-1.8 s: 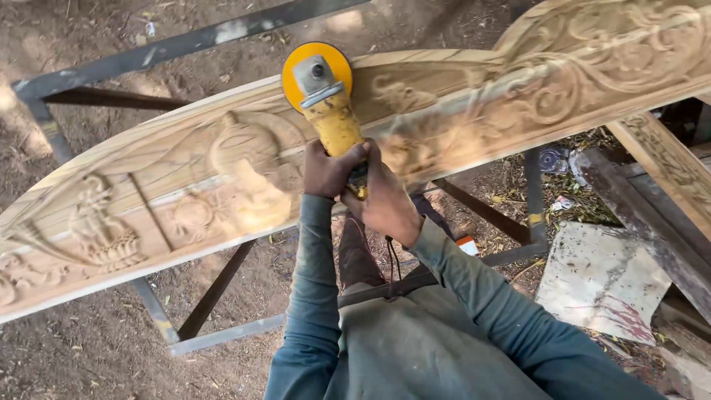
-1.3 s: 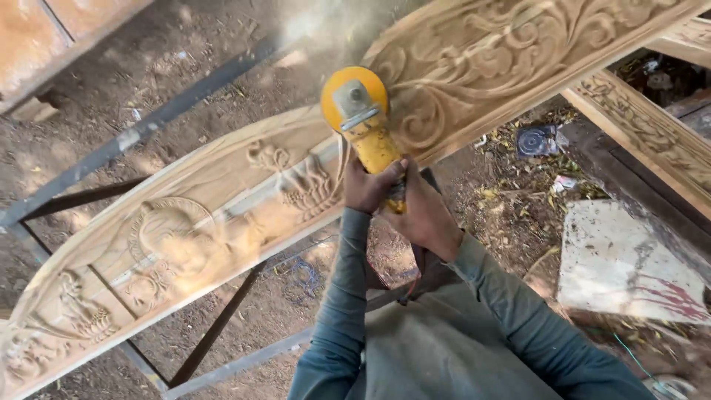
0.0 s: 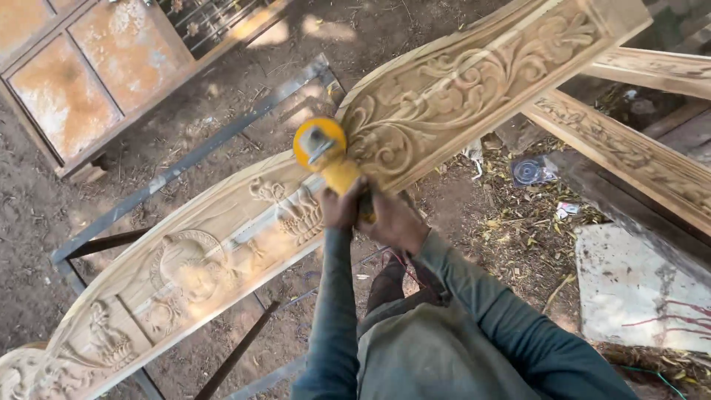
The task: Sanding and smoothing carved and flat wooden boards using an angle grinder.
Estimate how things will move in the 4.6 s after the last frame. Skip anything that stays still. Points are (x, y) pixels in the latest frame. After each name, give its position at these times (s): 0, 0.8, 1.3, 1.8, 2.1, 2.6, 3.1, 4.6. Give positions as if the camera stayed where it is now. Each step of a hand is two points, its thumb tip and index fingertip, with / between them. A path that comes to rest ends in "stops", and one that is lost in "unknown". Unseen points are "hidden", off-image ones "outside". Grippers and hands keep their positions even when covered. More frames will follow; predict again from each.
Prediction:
yellow angle grinder: (333, 167) (356, 155) (490, 52) outside (533, 29) outside (674, 50) (652, 69)
left hand: (363, 181)/(360, 178) (383, 171)/(379, 166) (517, 78)/(505, 79) (643, 6)/(616, 8) (568, 50)/(556, 52) (622, 11)/(602, 13) (706, 76)/(668, 79) (690, 99)/(660, 100)
right hand: (354, 217)/(363, 181) (383, 211)/(391, 160) (516, 115)/(529, 64) (610, 46)/(640, 6) (551, 91)/(562, 59) (594, 56)/(621, 19) (650, 112)/(689, 83) (632, 133)/(661, 116)

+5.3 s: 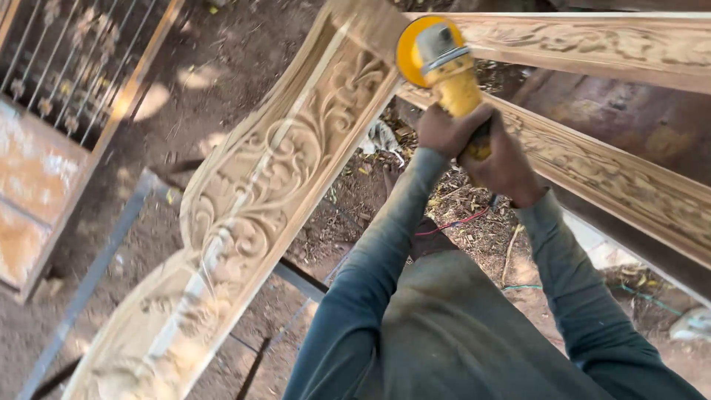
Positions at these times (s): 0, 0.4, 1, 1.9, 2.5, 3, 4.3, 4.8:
yellow angle grinder: (452, 80) (373, 197) (333, 256) (365, 34) (217, 222) (183, 363) (336, 273) (262, 345)
left hand: (489, 109)/(472, 112) (410, 218)/(399, 210) (369, 268)/(365, 259) (403, 64)/(390, 67) (253, 223)/(255, 218) (223, 355)/(224, 344) (354, 375)/(343, 322) (291, 339)/(292, 327)
right hand: (456, 157)/(476, 123) (397, 256)/(408, 222) (362, 315)/(363, 273) (369, 108)/(386, 68) (261, 259)/(253, 222) (239, 396)/(213, 366) (352, 334)/(356, 293) (310, 373)/(285, 328)

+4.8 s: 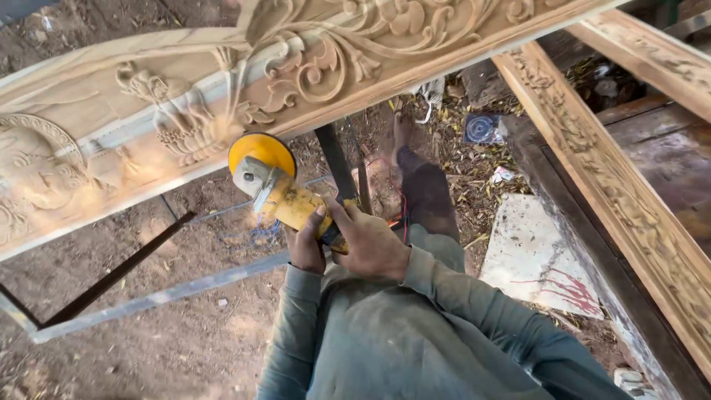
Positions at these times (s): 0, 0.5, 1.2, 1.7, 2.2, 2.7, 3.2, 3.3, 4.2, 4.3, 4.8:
yellow angle grinder: (283, 198) (484, 111) outside (657, 93) (572, 170) (561, 218) (566, 298) (579, 297) (445, 177) (363, 190) (302, 198)
arched carved wooden board: (39, 167) (39, 167) (39, 167) (39, 167) (39, 167) (46, 147) (99, 208) (87, 190) (84, 172) stops
left hand: (318, 210)/(317, 200) (524, 139)/(512, 132) outside (673, 141)/(620, 124) (264, 190)/(238, 172) (139, 176)/(121, 134) (123, 218)/(122, 176) (128, 166)/(114, 133) (378, 312)/(369, 255) (372, 302)/(351, 260) (332, 311)/(303, 273)
right hand: (329, 253)/(328, 193) (507, 183)/(523, 135) (621, 30)/outside (591, 160)/(626, 140) (537, 181)/(519, 193) (503, 251)/(517, 233) (555, 270)/(550, 262) (551, 292)/(545, 284) (432, 229)/(422, 203) (389, 225)/(368, 202) (310, 259)/(315, 215)

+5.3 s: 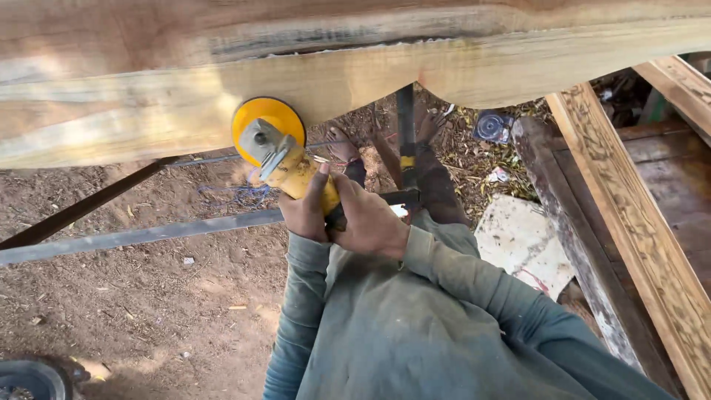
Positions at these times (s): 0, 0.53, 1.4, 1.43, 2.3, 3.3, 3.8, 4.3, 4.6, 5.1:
yellow angle grinder: (289, 169) (445, 117) (411, 108) (418, 107) outside (679, 99) outside (702, 98) outside (490, 148)
left hand: (321, 169)/(315, 166) (488, 134)/(472, 130) (446, 130)/(437, 125) (450, 129)/(442, 125) outside/(702, 124) (684, 137)/(659, 131) outside/(684, 121) outside/(683, 125) outside (508, 171)/(492, 161)
right hand: (327, 228)/(333, 174) (458, 186)/(483, 139) (426, 187)/(463, 127) (430, 187)/(466, 127) (694, 146)/outside (645, 165)/(666, 140) (699, 154)/outside (689, 160)/(705, 135) (710, 128)/outside (514, 216)/(535, 166)

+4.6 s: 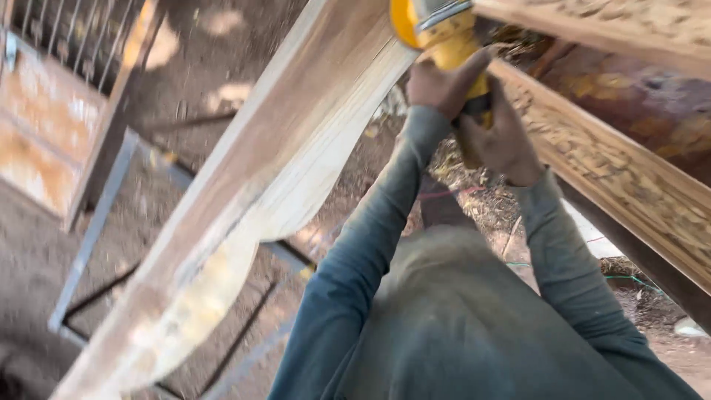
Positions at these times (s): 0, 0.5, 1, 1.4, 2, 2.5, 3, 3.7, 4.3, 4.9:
yellow angle grinder: (450, 42) (302, 257) (349, 201) (259, 280) (335, 207) (428, 24) (280, 177) (302, 119) outside outside
left hand: (480, 63)/(464, 63) (337, 254)/(332, 247) (372, 222)/(370, 208) (288, 281)/(290, 273) (357, 222)/(351, 210) (456, 57)/(438, 58) (311, 173)/(310, 173) (335, 128)/(329, 125) (399, 19)/(388, 28) (402, 7)/(394, 15)
right hand: (453, 122)/(463, 91) (342, 298)/(339, 249) (374, 254)/(374, 229) (293, 325)/(294, 282) (353, 262)/(364, 222) (429, 112)/(445, 80) (318, 215)/(321, 164) (330, 176)/(343, 142) (378, 86)/(401, 51) (372, 77)/(398, 39)

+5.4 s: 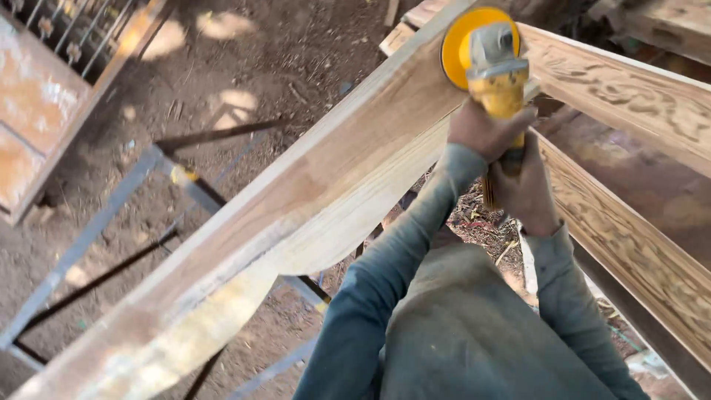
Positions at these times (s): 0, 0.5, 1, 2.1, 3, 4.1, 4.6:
yellow angle grinder: (497, 87) (270, 221) (223, 275) (211, 305) (404, 179) (304, 260) (449, 164)
left hand: (531, 114)/(506, 109) (301, 226)/(298, 220) (252, 265)/(252, 260) (238, 297)/(239, 290) (428, 206)/(425, 193) (329, 272)/(327, 261) (474, 194)/(467, 176)
right hand: (487, 158)/(507, 137) (305, 273)/(314, 234) (261, 319)/(259, 278) (247, 350)/(252, 307) (410, 248)/(417, 219) (334, 315)/(336, 285) (456, 235)/(461, 205)

